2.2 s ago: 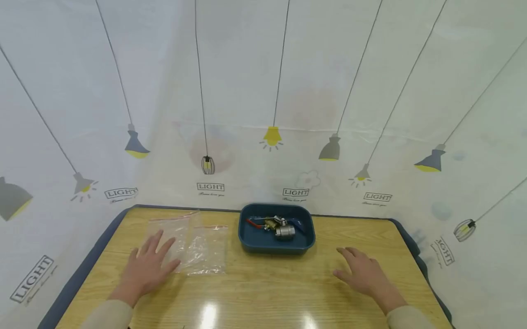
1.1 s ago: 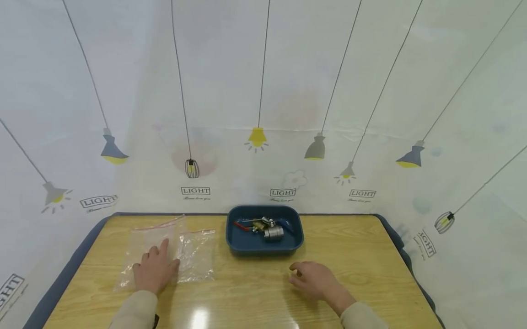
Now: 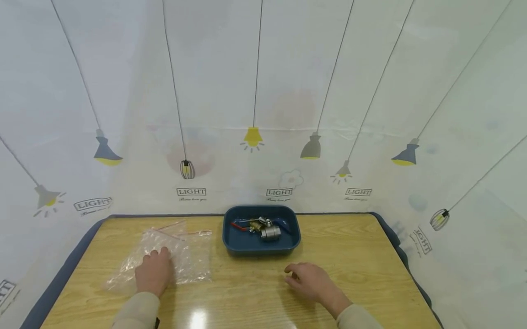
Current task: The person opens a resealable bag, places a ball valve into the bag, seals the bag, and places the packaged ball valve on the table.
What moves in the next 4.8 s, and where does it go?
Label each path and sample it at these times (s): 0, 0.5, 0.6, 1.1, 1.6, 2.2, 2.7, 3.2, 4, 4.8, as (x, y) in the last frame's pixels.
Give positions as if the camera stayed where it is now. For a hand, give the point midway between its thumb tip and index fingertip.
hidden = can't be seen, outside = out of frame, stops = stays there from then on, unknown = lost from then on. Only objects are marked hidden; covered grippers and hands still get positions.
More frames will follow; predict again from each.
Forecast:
clear resealable bag with red strip: (146, 262) (140, 263) (143, 262) (178, 263) (217, 281) (236, 296) (242, 300) stops
left hand: (172, 254) (169, 246) (170, 243) (191, 240) (229, 255) (246, 270) (251, 271) (251, 266) (255, 256) (252, 256)
right hand: (285, 271) (285, 271) (286, 272) (284, 270) (277, 267) (266, 261) (261, 268) (261, 268) (258, 264) (254, 267)

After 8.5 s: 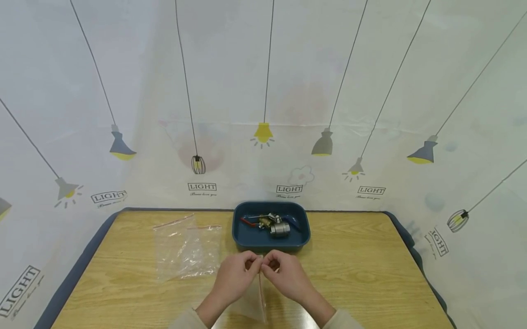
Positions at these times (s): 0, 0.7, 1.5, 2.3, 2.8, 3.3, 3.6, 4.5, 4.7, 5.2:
left hand: (264, 255) (264, 257) (261, 259) (262, 265) (260, 269) (259, 263) (260, 265) (262, 263) (262, 261) (259, 256)

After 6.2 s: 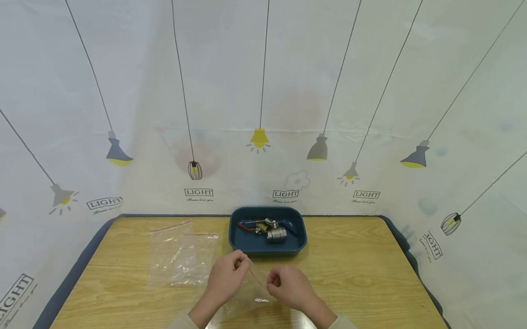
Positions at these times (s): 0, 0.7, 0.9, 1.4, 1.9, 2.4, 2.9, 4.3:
clear resealable bag with red strip: (245, 292) (244, 291) (244, 291) (242, 280) (240, 282) (240, 285) (241, 293) (241, 288)
left hand: (251, 257) (247, 255) (247, 256) (252, 271) (256, 272) (252, 274) (253, 280) (246, 277)

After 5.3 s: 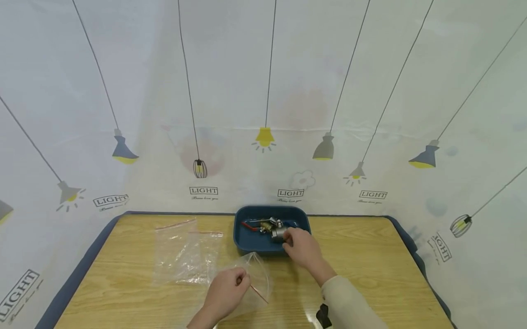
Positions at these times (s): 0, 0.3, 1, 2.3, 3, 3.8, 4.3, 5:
large silver ball valve with lever: (281, 234) (281, 234) (279, 232) (282, 229) (280, 225) (263, 259) (264, 267) (262, 267)
right hand: (282, 238) (282, 231) (276, 232) (280, 231) (277, 224) (267, 251) (263, 263) (261, 263)

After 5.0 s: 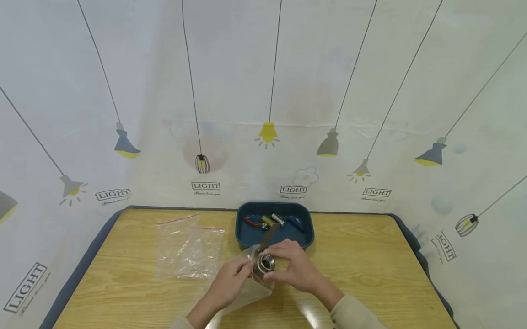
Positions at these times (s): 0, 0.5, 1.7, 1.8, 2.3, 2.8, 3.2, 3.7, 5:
large silver ball valve with lever: (264, 265) (262, 271) (256, 276) (255, 276) (254, 283) (250, 285) (241, 289) stops
left hand: (254, 264) (254, 262) (255, 262) (253, 262) (255, 262) (254, 262) (250, 259) (250, 255) (237, 244)
right hand: (264, 260) (261, 266) (254, 274) (253, 273) (256, 284) (258, 274) (263, 264) (267, 263) (262, 271)

